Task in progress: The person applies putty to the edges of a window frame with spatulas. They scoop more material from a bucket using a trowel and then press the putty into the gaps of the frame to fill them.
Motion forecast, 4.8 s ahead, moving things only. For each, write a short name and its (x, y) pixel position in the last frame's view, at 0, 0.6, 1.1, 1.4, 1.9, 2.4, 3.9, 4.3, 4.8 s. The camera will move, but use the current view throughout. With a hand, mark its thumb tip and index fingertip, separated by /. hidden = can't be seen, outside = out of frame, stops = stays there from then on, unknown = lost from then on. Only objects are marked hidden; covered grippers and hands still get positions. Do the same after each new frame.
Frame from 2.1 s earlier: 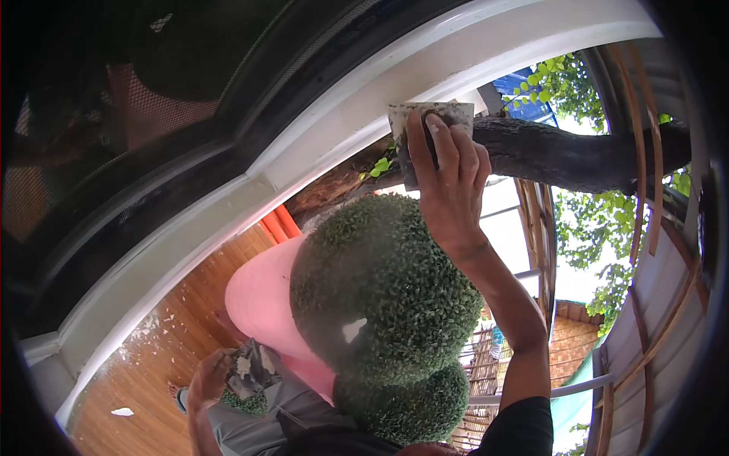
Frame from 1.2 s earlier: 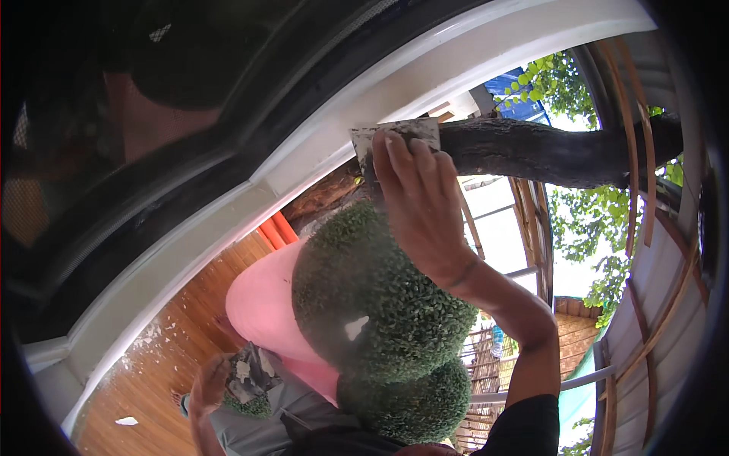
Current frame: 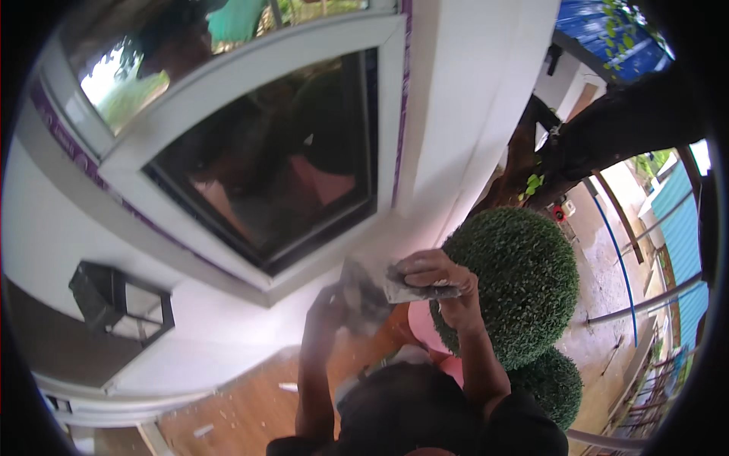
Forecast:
putty scraper with black grip: (419, 286) (411, 263) (380, 260) (360, 289) (382, 274) (361, 292) (357, 293) (354, 304) (355, 293)
wide putty-smeared metal scraper: (362, 296) (357, 301) (346, 313) (349, 315) (328, 306) (328, 307) (336, 306) stops
left hand: (340, 298)/(347, 286) (329, 309)/(334, 292) (324, 328)/(322, 309) (323, 323)/(324, 309) (317, 325)/(311, 310) (316, 319)/(315, 306) (327, 320)/(323, 305) (332, 318)/(323, 303) (342, 326)/(327, 309)
right hand: (428, 287)/(411, 283) (415, 278)/(408, 267) (396, 262)/(383, 252) (383, 298)/(358, 284) (398, 277)/(386, 265) (370, 293)/(360, 282) (367, 291)/(360, 281) (366, 301)/(358, 294) (362, 291)/(359, 277)

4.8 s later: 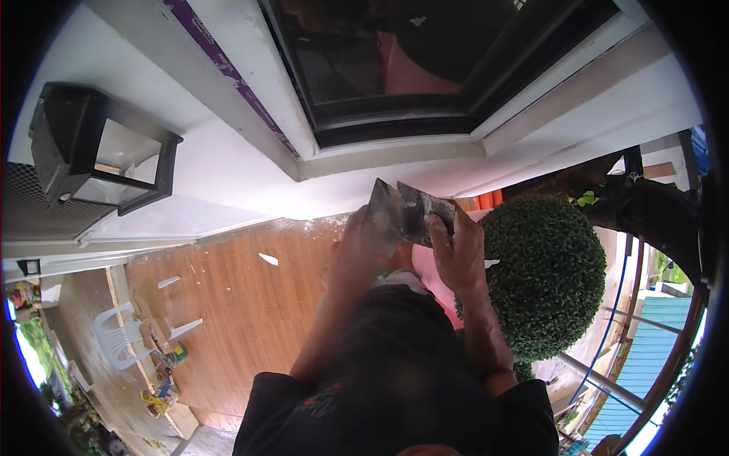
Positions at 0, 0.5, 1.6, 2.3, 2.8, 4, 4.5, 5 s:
putty scraper with black grip: (424, 214) (420, 216) (550, 135) (533, 137) (540, 130) (546, 126) (541, 126) (547, 125)
wide putty-smeared metal scraper: (384, 213) (390, 217) (411, 263) (406, 256) (404, 257) (396, 258) stops
left hand: (383, 241)/(371, 212) (387, 241)/(383, 213) (397, 253)/(405, 250) (393, 248)/(402, 247) (392, 248)/(401, 248) (386, 249)/(394, 249) stops
right hand: (436, 218)/(436, 199) (431, 216)/(431, 202) (569, 161)/(546, 134) (536, 165)/(519, 138) (541, 154)/(527, 126) (550, 152)/(531, 122) stops

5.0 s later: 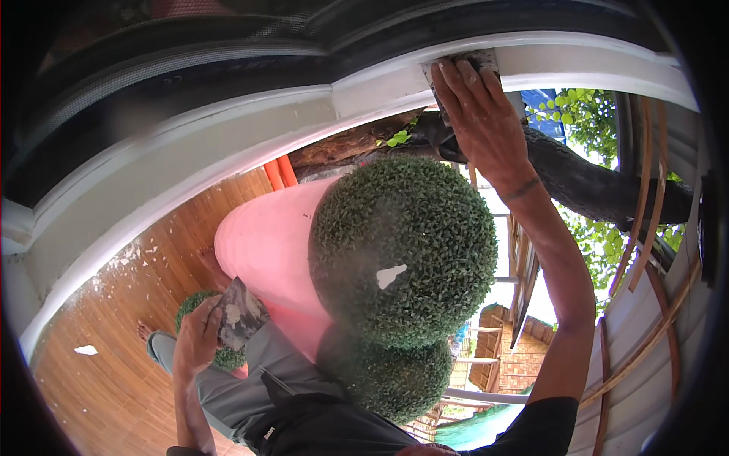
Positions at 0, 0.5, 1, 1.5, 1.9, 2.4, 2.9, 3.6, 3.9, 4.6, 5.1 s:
putty scraper with black grip: (464, 78) (440, 90) (433, 95) (429, 86) (438, 90) (443, 108) (460, 77) (448, 107) (463, 101) (424, 115) (455, 91)
right hand: (454, 107)/(442, 68) (435, 124)/(424, 86) (425, 123)/(414, 89) (419, 114)/(409, 76) (432, 122)/(420, 84) (434, 135)/(424, 99) (453, 105)/(441, 67) (444, 122)/(424, 92) (447, 127)/(444, 86) (423, 141)/(417, 104) (449, 113)/(451, 74)

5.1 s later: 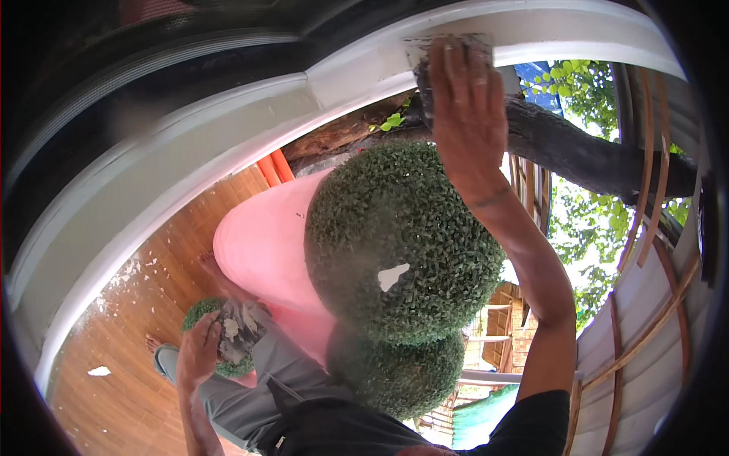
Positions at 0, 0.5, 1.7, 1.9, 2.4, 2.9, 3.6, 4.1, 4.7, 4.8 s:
putty scraper with black grip: (449, 68) (468, 77) (463, 56) (461, 50) (475, 73) (479, 75) (454, 88) (455, 88) (432, 58) (442, 91)
right hand: (444, 93)/(443, 49) (463, 103)/(456, 57) (462, 90)/(448, 44) (460, 77)/(450, 34) (470, 101)/(458, 57) (471, 98)/(468, 58) (450, 120)/(441, 75) (450, 124)/(437, 75) (438, 94)/(415, 50) (444, 126)/(427, 83)

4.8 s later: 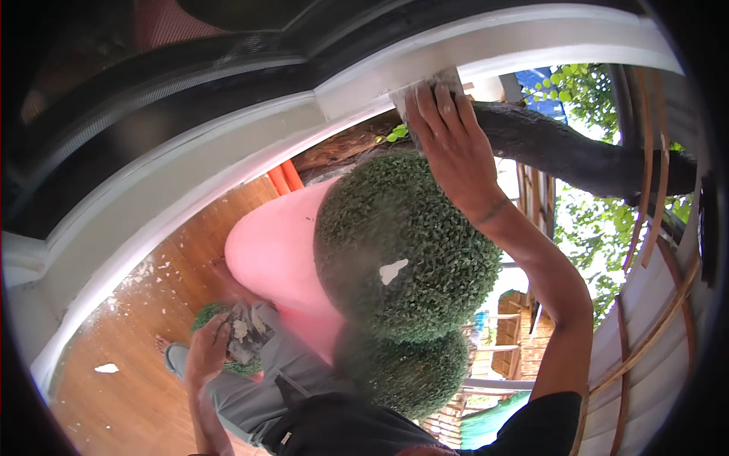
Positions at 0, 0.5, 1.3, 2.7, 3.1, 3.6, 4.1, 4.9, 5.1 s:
putty scraper with black grip: (428, 100) (424, 258) (323, 227) (360, 196) outside (365, 343) (314, 277) (321, 175) (310, 156)
wide putty-smeared metal scraper: (247, 331) (258, 326) (312, 317) (208, 376) (231, 428) (259, 445) (194, 308) (130, 296) (132, 315)
left hand: (227, 327)/(233, 319) (235, 328)/(239, 311) (288, 355)/(239, 294) (202, 409)/(171, 373) outside/(172, 410) outside/(193, 434) (142, 361)/(136, 297) (107, 320)/(102, 275) (100, 335)/(94, 297)
right hand: (433, 132)/(414, 94) (428, 263)/(409, 233) (339, 256)/(314, 236) (392, 207)/(364, 172) (458, 454)/outside (365, 354)/(345, 333) (346, 301)/(317, 280) (322, 190)/(314, 175) (310, 160)/(306, 149)

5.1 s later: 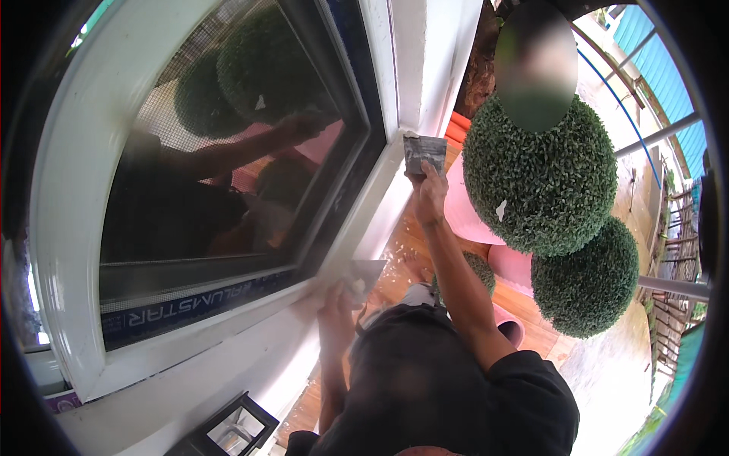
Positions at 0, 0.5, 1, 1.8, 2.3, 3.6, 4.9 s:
putty scraper with black grip: (425, 157) (418, 149) (422, 120) (420, 145) (420, 145) (426, 147) (425, 123)
right hand: (425, 162)/(421, 154) (420, 153)/(416, 144) (416, 112)/(423, 112) (420, 143)/(415, 137) (420, 143)/(415, 137) (430, 145)/(425, 136) (429, 115)/(423, 109)

